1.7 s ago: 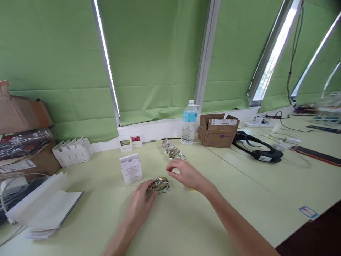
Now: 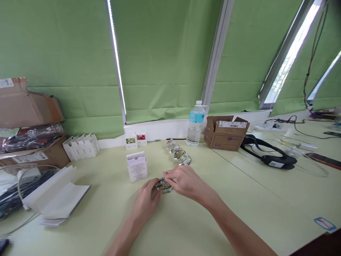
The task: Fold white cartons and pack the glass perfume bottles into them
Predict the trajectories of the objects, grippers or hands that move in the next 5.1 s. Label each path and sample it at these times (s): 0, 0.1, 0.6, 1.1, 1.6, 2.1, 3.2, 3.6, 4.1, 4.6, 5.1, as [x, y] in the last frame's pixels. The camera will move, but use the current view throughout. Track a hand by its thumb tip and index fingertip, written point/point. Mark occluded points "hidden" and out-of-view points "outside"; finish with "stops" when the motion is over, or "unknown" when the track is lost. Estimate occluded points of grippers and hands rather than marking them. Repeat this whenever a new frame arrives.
glass perfume bottle with gold neck: [164, 186] [163, 186] [165, 185] [165, 185] [165, 185] [165, 186] [161, 183] [156, 172] [156, 179] [154, 180] [152, 179]
gold perfume cap: [198, 189] [198, 189] [198, 189] [196, 184] [168, 173] [167, 175] [167, 174] [173, 170] [165, 177] [163, 180] [163, 177]
white perfume carton with dark yellow picture: [137, 167] [137, 167] [137, 167] [137, 167] [137, 167] [137, 167] [140, 168] [154, 179] [154, 177] stops
left hand: [160, 191]/[163, 183] [160, 191]/[163, 183] [160, 191]/[162, 182] [160, 190]/[162, 183] [160, 191]/[162, 183] [160, 190]/[162, 182] [134, 170]/[137, 171] [147, 181]/[153, 182] [148, 186]/[152, 176] stops
right hand: [167, 178]/[168, 187] [167, 179]/[165, 186] [182, 166]/[179, 170] [197, 184]/[194, 182] [167, 175]/[163, 174] [168, 176]/[167, 182] [164, 184]/[168, 182] [165, 177]/[164, 167] [163, 183]/[159, 172] [162, 183]/[155, 177] [162, 181]/[151, 172]

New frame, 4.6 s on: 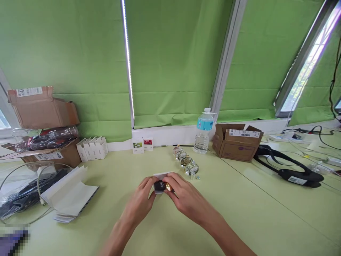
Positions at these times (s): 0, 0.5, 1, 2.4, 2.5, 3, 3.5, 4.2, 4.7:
glass perfume bottle with gold neck: [160, 186] [158, 184] [161, 182] [164, 182] [164, 180] hidden hidden hidden hidden
gold perfume cap: [169, 187] [169, 183] [170, 179] [166, 181] [166, 180] hidden hidden hidden hidden
left hand: [153, 192]/[161, 181] [153, 191]/[160, 180] [158, 190]/[159, 176] [157, 189]/[158, 182] [157, 188]/[160, 182] [159, 179]/[155, 177] [156, 179]/[158, 172] [159, 183]/[161, 176] [156, 185]/[151, 169]
right hand: [168, 190]/[161, 183] [168, 188]/[157, 178] [168, 183]/[165, 176] [177, 178]/[174, 182] [174, 181]/[171, 187] [174, 176]/[174, 163] [173, 177]/[167, 171] [171, 182]/[166, 172] [159, 199]/[159, 184]

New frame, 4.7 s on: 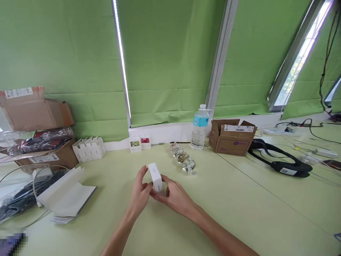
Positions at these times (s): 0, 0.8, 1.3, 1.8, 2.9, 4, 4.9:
white perfume carton with dark yellow picture: [156, 178] [150, 170] [147, 144] stops
white perfume carton with printed text: [99, 148] [99, 148] [99, 148] [99, 148] [101, 146] [147, 164] [149, 163]
left hand: [153, 182]/[148, 167] [138, 175]/[139, 176] [140, 174]/[141, 180] [140, 174]/[141, 180] [136, 176]/[140, 179] [141, 174]/[140, 168] [136, 174]/[135, 169]
right hand: [156, 196]/[156, 181] [154, 175]/[154, 169] [148, 148]/[150, 145] [148, 150]/[149, 147] [92, 153]/[94, 151] [137, 173]/[136, 165] [142, 198]/[150, 211]

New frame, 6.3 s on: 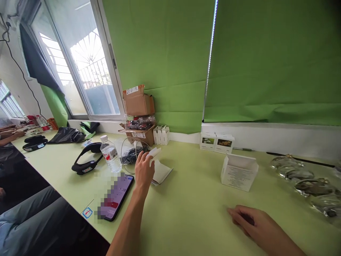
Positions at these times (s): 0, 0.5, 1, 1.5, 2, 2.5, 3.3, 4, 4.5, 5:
white perfume carton with printed text: [239, 172] [239, 172] [239, 172] [239, 172] [239, 172] [243, 178] [265, 210] [267, 211] [269, 211] [262, 203]
white cardboard liner insert: [153, 154] [159, 156] [212, 190] [214, 206] [240, 199] [275, 180] [271, 183] [271, 186] [268, 187] [252, 183]
left hand: [152, 162]/[154, 158] [153, 156]/[153, 150] [212, 193]/[209, 176] [224, 200]/[219, 190] [225, 183]/[223, 175] [255, 179]/[252, 166] [261, 198]/[254, 188] [260, 200]/[255, 192] [261, 203]/[255, 193] [252, 196]/[243, 175]
right hand: [228, 212]/[239, 228] [229, 211]/[239, 228] [241, 212]/[226, 192] [253, 221]/[232, 210] [276, 200]/[258, 191] [333, 183]/[307, 177] [317, 187]/[297, 177] [324, 190]/[313, 188] [313, 191]/[303, 188] [285, 204]/[274, 198]

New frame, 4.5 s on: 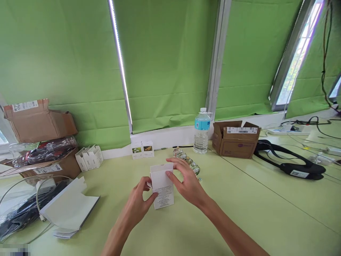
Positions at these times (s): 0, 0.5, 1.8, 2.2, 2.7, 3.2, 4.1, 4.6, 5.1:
white perfume carton with printed text: [163, 195] [160, 191] [145, 173] stops
glass perfume bottle with silver neck: [195, 169] [195, 169] [194, 175] [188, 184] [170, 194] stops
left hand: [156, 193]/[154, 186] [153, 190]/[148, 175] [145, 183]/[139, 175] [150, 187]/[149, 182] [169, 199]/[167, 191] [167, 199]/[165, 192] stops
right hand: [170, 172]/[168, 172] [166, 186]/[162, 185] [200, 176]/[196, 171] [195, 188]/[191, 181] [180, 190]/[175, 184] [198, 182]/[198, 179] [170, 185]/[166, 188] [168, 186]/[170, 194] [170, 187]/[172, 196]

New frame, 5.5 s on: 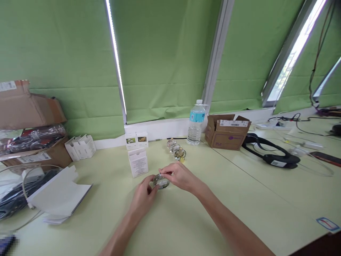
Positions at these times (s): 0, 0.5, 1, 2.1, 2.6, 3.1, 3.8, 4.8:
white perfume carton with printed text: [138, 162] [138, 162] [138, 162] [138, 162] [138, 162] [145, 168] [154, 173] [156, 175]
glass perfume bottle with silver neck: [161, 182] [161, 181] [161, 181] [161, 182] [159, 182] [156, 171] [153, 172] [155, 178]
silver perfume cap: hidden [186, 179] [166, 163] [160, 173] [159, 173] [166, 163] [161, 168] [154, 178]
left hand: [158, 186]/[158, 180] [159, 186]/[158, 180] [158, 187]/[158, 180] [158, 187]/[159, 181] [133, 165]/[130, 154] [138, 170]/[143, 169] [149, 180]/[151, 167] [149, 185]/[156, 171]
right hand: [162, 175]/[160, 180] [186, 183]/[183, 177] [166, 167]/[163, 162] [165, 181]/[160, 170] [162, 182]/[167, 182] [162, 173]/[163, 169] [161, 177]/[156, 169] [155, 186]/[155, 181]

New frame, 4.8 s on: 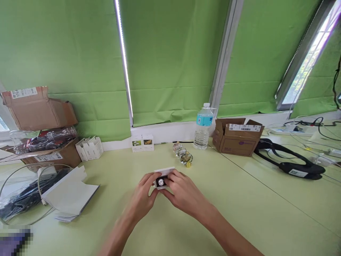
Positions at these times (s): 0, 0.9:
glass perfume bottle with silver neck: [161, 182] [164, 175]
right hand: [161, 190]/[161, 185] [171, 175]/[168, 174]

